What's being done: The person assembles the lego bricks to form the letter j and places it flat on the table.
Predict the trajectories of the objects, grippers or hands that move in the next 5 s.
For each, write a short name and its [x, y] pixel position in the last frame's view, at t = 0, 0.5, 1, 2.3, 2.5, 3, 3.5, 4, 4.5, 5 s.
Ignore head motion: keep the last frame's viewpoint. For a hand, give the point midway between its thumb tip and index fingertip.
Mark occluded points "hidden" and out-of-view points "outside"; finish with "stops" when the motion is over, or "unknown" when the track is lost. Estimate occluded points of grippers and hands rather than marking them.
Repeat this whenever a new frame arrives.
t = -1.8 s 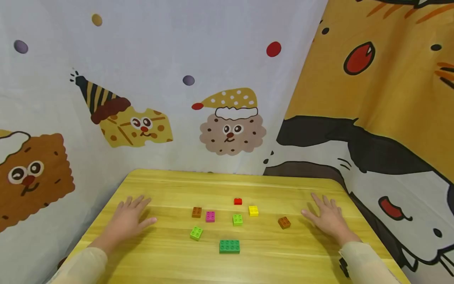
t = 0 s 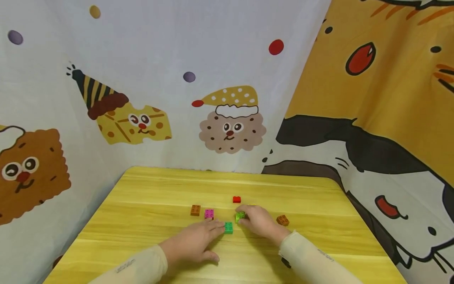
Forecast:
lime green 2x2 lego brick: [240, 216] [236, 220] [233, 221] [234, 220] [234, 220] [233, 220] [233, 222] stops
lime green 2x2 lego brick: hidden hidden hidden [196, 230] [195, 230] [199, 230] [201, 228] [210, 223] stops
right hand: [238, 217] [235, 221] [231, 223] [230, 223] [230, 223] [230, 220] stops

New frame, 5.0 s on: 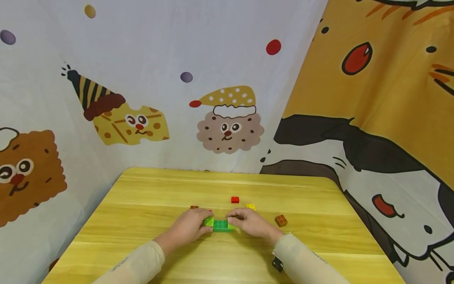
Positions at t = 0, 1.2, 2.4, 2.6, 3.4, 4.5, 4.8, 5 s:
brown 2x2 lego brick: [281, 221] [281, 221] [268, 215] [252, 216] [234, 218] stops
left hand: [214, 223] [219, 226] stops
right hand: [229, 219] [228, 220] [267, 216] [253, 216] [233, 217] [247, 200] [247, 208] [246, 209]

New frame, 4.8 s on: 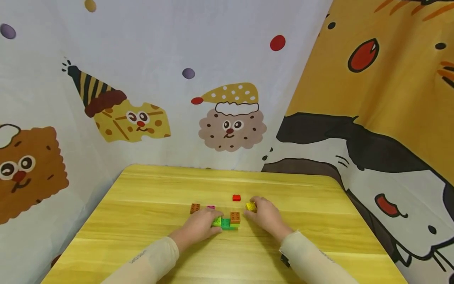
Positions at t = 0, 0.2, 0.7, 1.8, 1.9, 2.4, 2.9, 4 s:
yellow 2x2 lego brick: [251, 207] [250, 207] [236, 213] [235, 215] [235, 215] [234, 215] [236, 214] [236, 218]
brown 2x2 lego brick: [195, 207] [195, 207] [195, 207] [195, 207] [195, 207] [195, 207] [201, 203] [236, 210]
left hand: [224, 224] [224, 224] [224, 224] [224, 224] [223, 224] [205, 206] [208, 204] unknown
right hand: [249, 206] [247, 208] [236, 214] [234, 212] [234, 212] [232, 212] [234, 217] [234, 222]

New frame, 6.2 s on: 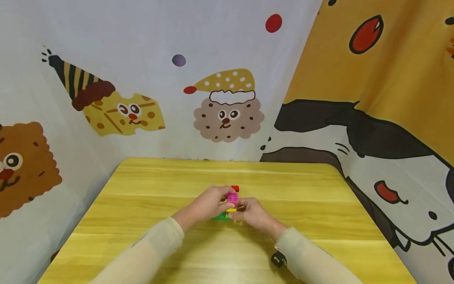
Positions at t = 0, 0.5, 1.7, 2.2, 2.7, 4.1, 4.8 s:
dark green 2x4 lego brick: [222, 217] [221, 216] [225, 230] [226, 229] stops
lime green 2x2 lego brick: hidden [212, 214] [218, 223] [220, 222] [222, 220] [217, 220] [217, 220]
left hand: [236, 204] [222, 203] [223, 229] [224, 228] [226, 226] [216, 216] [144, 206]
right hand: [229, 212] [229, 208] [233, 203] [236, 202] [235, 202] [245, 198] [261, 187]

